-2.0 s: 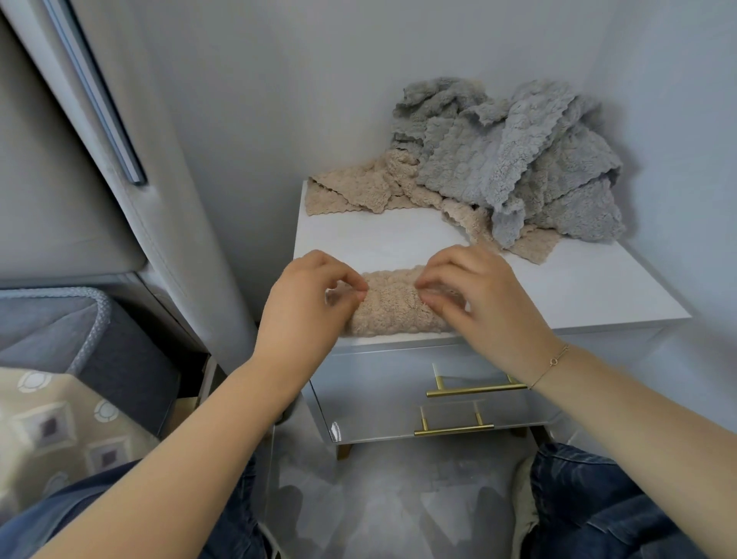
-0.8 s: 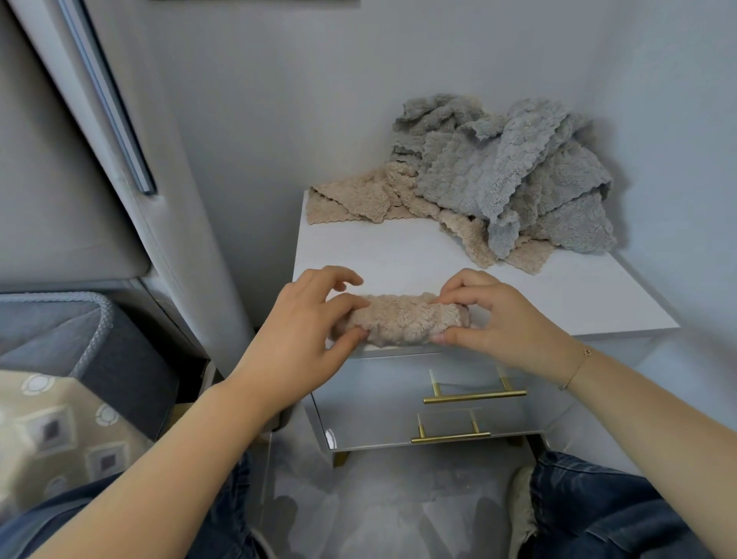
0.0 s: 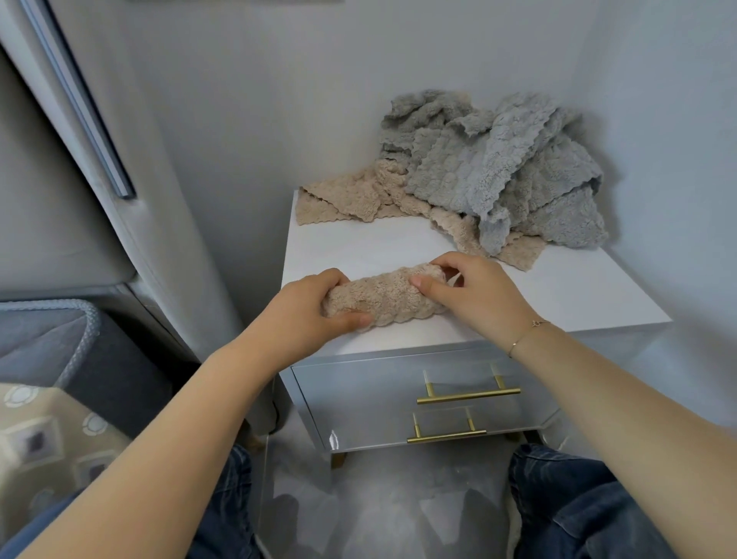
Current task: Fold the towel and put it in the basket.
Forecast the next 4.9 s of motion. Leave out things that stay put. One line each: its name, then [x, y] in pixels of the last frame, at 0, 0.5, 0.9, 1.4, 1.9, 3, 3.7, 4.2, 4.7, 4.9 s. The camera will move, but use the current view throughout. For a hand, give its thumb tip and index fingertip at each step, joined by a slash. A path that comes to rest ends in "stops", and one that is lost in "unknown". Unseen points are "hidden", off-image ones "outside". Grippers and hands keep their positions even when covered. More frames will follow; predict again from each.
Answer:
beige textured towel: [386, 297] [408, 256] [436, 253] [507, 265] outside outside outside outside outside outside
left hand: [372, 313]/[353, 298] [391, 272]/[374, 267] [423, 280]/[407, 271] [481, 293]/[460, 282] outside/[730, 513] outside outside outside stops
right hand: [412, 276]/[429, 281] [442, 239]/[446, 245] [454, 231]/[445, 227] [583, 236]/[615, 224] outside outside outside outside outside outside

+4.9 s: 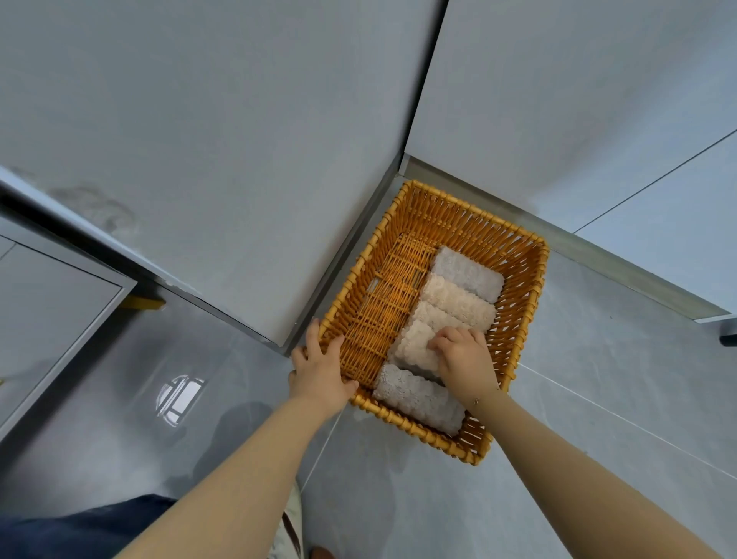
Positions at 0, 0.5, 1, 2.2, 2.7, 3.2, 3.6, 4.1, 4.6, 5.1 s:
beige textured towel: [428, 350] [444, 351] [436, 353] [425, 356] [424, 359] [431, 364] [433, 360] [433, 360] hidden hidden
left hand: [359, 378]/[342, 330] [358, 378]/[343, 328] [358, 379]/[342, 328] [380, 364]/[390, 340] [409, 387]/[404, 363] [401, 377]/[386, 350] [348, 365]/[344, 350] outside unknown
right hand: [439, 349]/[429, 343] [437, 347]/[427, 332] [430, 354]/[429, 329] [434, 366]/[425, 349] [431, 365]/[435, 353] [448, 377]/[444, 359] [399, 382]/[391, 371] outside unknown

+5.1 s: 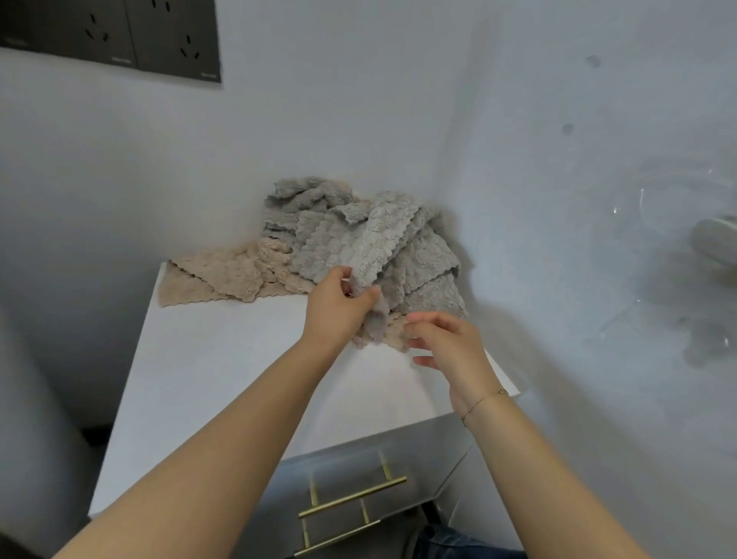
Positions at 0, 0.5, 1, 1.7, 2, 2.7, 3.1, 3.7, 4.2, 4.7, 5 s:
light gray textured towel: [368, 244] [350, 259] [253, 380] [242, 375] [219, 391] [243, 373] [253, 406] [240, 394] [251, 378] [279, 375] [274, 387]
darker gray textured towel: [426, 271] [420, 263] [378, 272] [383, 279] stops
left hand: [378, 285]/[362, 279] [306, 229]/[326, 223] [178, 279]/[192, 280] [152, 392]/[147, 362] [124, 389]/[110, 299] [181, 472]/[200, 441] [223, 414]/[235, 384] [232, 448]/[244, 378] [195, 495]/[244, 403] [116, 490]/[153, 449] [131, 422]/[129, 444]
right hand: [411, 329]/[405, 319] [408, 295]/[410, 283] [395, 307]/[401, 283] [315, 342]/[303, 342] [288, 377]/[272, 355] [306, 419]/[292, 416] [338, 426]/[332, 438] [318, 403]/[330, 413] [333, 358]/[342, 369] [381, 339]/[368, 340] [366, 344]/[390, 369]

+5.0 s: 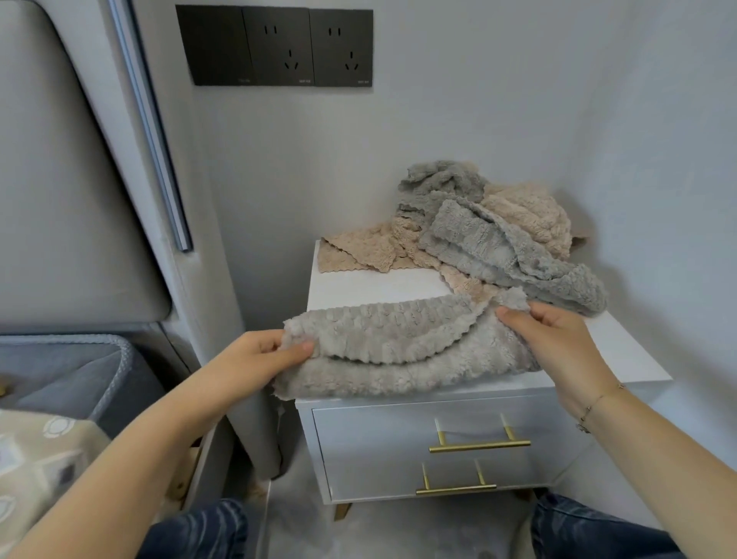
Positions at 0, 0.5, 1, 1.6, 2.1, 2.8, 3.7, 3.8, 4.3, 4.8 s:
light gray textured towel: [403, 346] [384, 345] [380, 343] [362, 332] [370, 336] [372, 337] [380, 337] [382, 337] [383, 332] [379, 342]
left hand: [320, 343]/[313, 363] [301, 328]/[296, 346] [300, 342]/[296, 351] [310, 368]/[297, 319] [314, 400]/[332, 344] [315, 411]/[323, 382] [331, 336]/[303, 356] [333, 342]/[303, 363] [328, 374]/[339, 357] [344, 396]/[342, 366]
right hand: [496, 307]/[520, 331] [462, 305]/[481, 324] [459, 306]/[470, 286] [424, 308]/[414, 306] [418, 347]/[381, 339] [384, 404]/[395, 406] [402, 380]/[426, 405] [402, 377]/[418, 384] [400, 410]/[389, 376] [402, 392]/[407, 375]

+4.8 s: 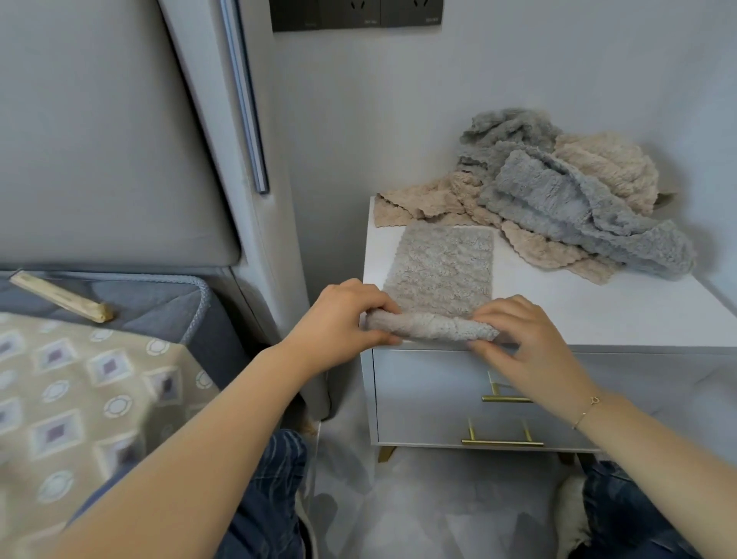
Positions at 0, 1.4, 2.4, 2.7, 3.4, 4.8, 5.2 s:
light gray textured towel: [438, 290] [444, 291] [440, 289] [440, 288] [443, 317] [448, 306] [452, 319]
left hand: [403, 339]/[400, 312] [421, 360]/[427, 312] [415, 284]/[384, 304] [406, 302]/[442, 284] [412, 353]/[425, 326] [449, 335]/[447, 288] [430, 351]/[445, 302]
right hand: [460, 338]/[464, 325] [472, 353]/[465, 307] [479, 287]/[504, 301] [477, 297]/[460, 288] [471, 348]/[466, 318] [478, 295]/[472, 295] [479, 349]/[477, 312]

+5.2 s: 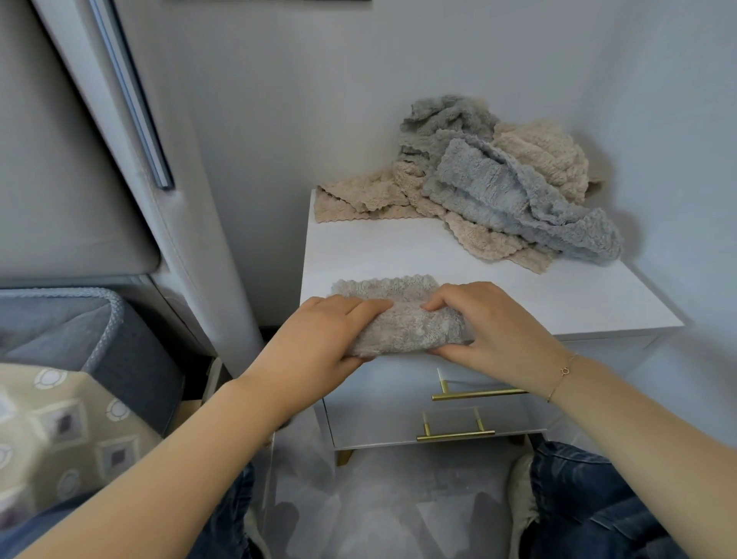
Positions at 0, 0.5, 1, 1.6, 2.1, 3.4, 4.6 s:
light gray textured towel: [397, 319] [393, 317] [392, 296] [389, 304] [484, 273] outside outside
left hand: [376, 355]/[390, 301] [371, 330]/[371, 298] [373, 278]/[358, 289] [379, 320]/[362, 308] [450, 249]/[454, 242] outside outside
right hand: [427, 348]/[423, 310] [418, 323]/[411, 301] [412, 291]/[457, 304] [404, 303]/[431, 303] [529, 286]/[529, 257] outside outside

